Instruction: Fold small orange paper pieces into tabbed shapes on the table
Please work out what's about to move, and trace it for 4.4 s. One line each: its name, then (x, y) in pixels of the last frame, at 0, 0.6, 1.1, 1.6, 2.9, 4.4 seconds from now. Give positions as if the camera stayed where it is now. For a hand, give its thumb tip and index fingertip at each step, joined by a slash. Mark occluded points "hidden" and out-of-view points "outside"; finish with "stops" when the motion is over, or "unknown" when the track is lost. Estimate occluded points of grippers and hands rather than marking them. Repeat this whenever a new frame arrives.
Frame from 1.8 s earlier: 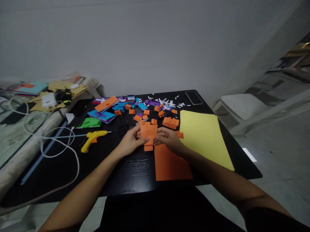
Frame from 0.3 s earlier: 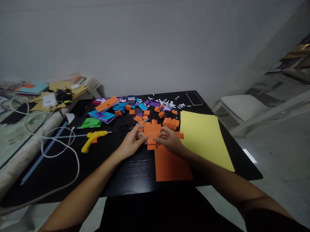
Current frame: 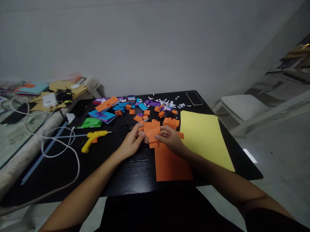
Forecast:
orange paper cutout with tabs: (153, 133) (151, 135) (151, 145) (151, 146) (149, 144) (153, 134)
left hand: (147, 133)/(146, 127) (149, 138)/(147, 128) (150, 140)/(150, 139) (146, 141)/(150, 140) (151, 139)/(150, 140) (153, 140)/(149, 140)
right hand: (154, 136)/(157, 131) (154, 137)/(157, 134) (155, 139)/(153, 138) (153, 140)/(153, 139) (150, 144)/(151, 144) (154, 137)/(157, 133)

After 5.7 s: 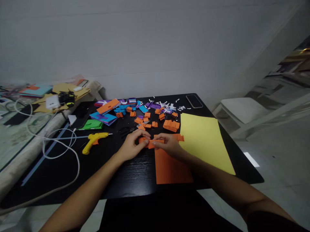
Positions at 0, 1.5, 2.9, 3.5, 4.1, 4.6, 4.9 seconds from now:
orange paper cutout with tabs: (151, 143) (152, 144) (153, 140) (150, 132) stops
right hand: (151, 143)/(153, 142) (152, 143)/(153, 144) (153, 141)/(155, 135) (151, 144)/(154, 144) (152, 142)/(155, 142) stops

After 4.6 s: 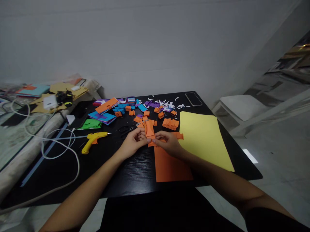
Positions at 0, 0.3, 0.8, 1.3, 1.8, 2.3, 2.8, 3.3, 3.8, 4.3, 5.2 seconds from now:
orange paper cutout with tabs: (150, 132) (150, 132) (152, 135) (153, 144) (153, 144) (153, 142) (153, 142) (153, 140) (153, 140) (153, 142) (153, 143)
left hand: (152, 140)/(147, 135) (150, 138)/(146, 134) (151, 137)/(148, 138) (149, 138)/(150, 139) (150, 140)/(151, 140) (151, 140)/(150, 135) stops

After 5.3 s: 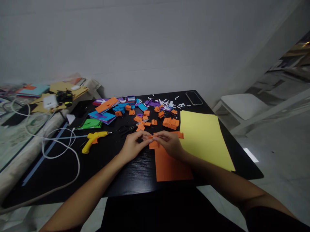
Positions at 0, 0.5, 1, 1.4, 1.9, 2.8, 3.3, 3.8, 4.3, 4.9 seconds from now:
orange paper cutout with tabs: (153, 142) (154, 143) (153, 142) (153, 142) (152, 139) (153, 135) (153, 134) (154, 132) (155, 138) (153, 139)
left hand: (153, 140)/(152, 137) (150, 136)/(151, 139) (153, 139)/(152, 138) (153, 140)/(152, 138) (152, 139)/(151, 137) (148, 140)/(151, 140) (152, 142)/(153, 132) (152, 141)/(151, 133) (151, 138)/(150, 135) (150, 135)/(145, 132)
right hand: (153, 138)/(153, 137) (153, 138)/(153, 137) (153, 137)/(153, 137) (153, 138)/(153, 137) (153, 139)/(153, 135) (155, 136)/(155, 132) (158, 133)/(158, 134) (157, 133)/(157, 130) (156, 134)/(157, 138) (153, 136)/(152, 139)

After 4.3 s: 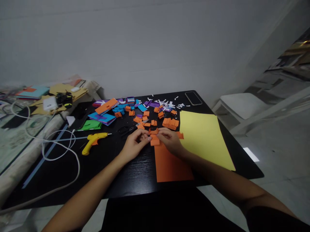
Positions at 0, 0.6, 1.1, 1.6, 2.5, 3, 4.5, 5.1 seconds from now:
orange paper cutout with tabs: (155, 138) (152, 140) (150, 138) (150, 140) (150, 140) (153, 143) (153, 144) (152, 141)
left hand: (151, 138)/(150, 135) (150, 136)/(145, 132) (145, 132)/(141, 129) (145, 132)/(141, 128) (145, 131)/(141, 129) (148, 135)/(144, 131) (149, 135)/(145, 134) (149, 136)/(147, 130)
right hand: (156, 134)/(157, 138) (153, 136)/(152, 140) (150, 143)/(150, 142) (151, 139)/(151, 143) unknown

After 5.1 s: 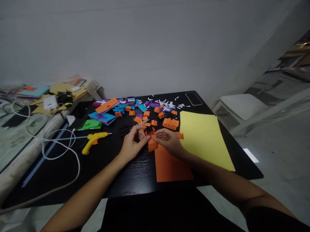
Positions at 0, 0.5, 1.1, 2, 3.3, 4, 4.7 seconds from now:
orange paper cutout with tabs: (152, 141) (152, 142) (153, 138) (152, 143) (152, 145) (153, 148) (154, 144)
left hand: (149, 136)/(147, 130) (148, 136)/(146, 137) (149, 138)/(147, 136) (151, 139)/(150, 142) (147, 143)/(148, 145) (145, 145)/(147, 148) (148, 144)/(153, 139)
right hand: (152, 139)/(155, 135) (151, 141)/(155, 135) (154, 138)/(159, 134) (157, 139)/(152, 138) (155, 141)/(156, 143) (155, 145)/(156, 146) (154, 138)/(156, 142)

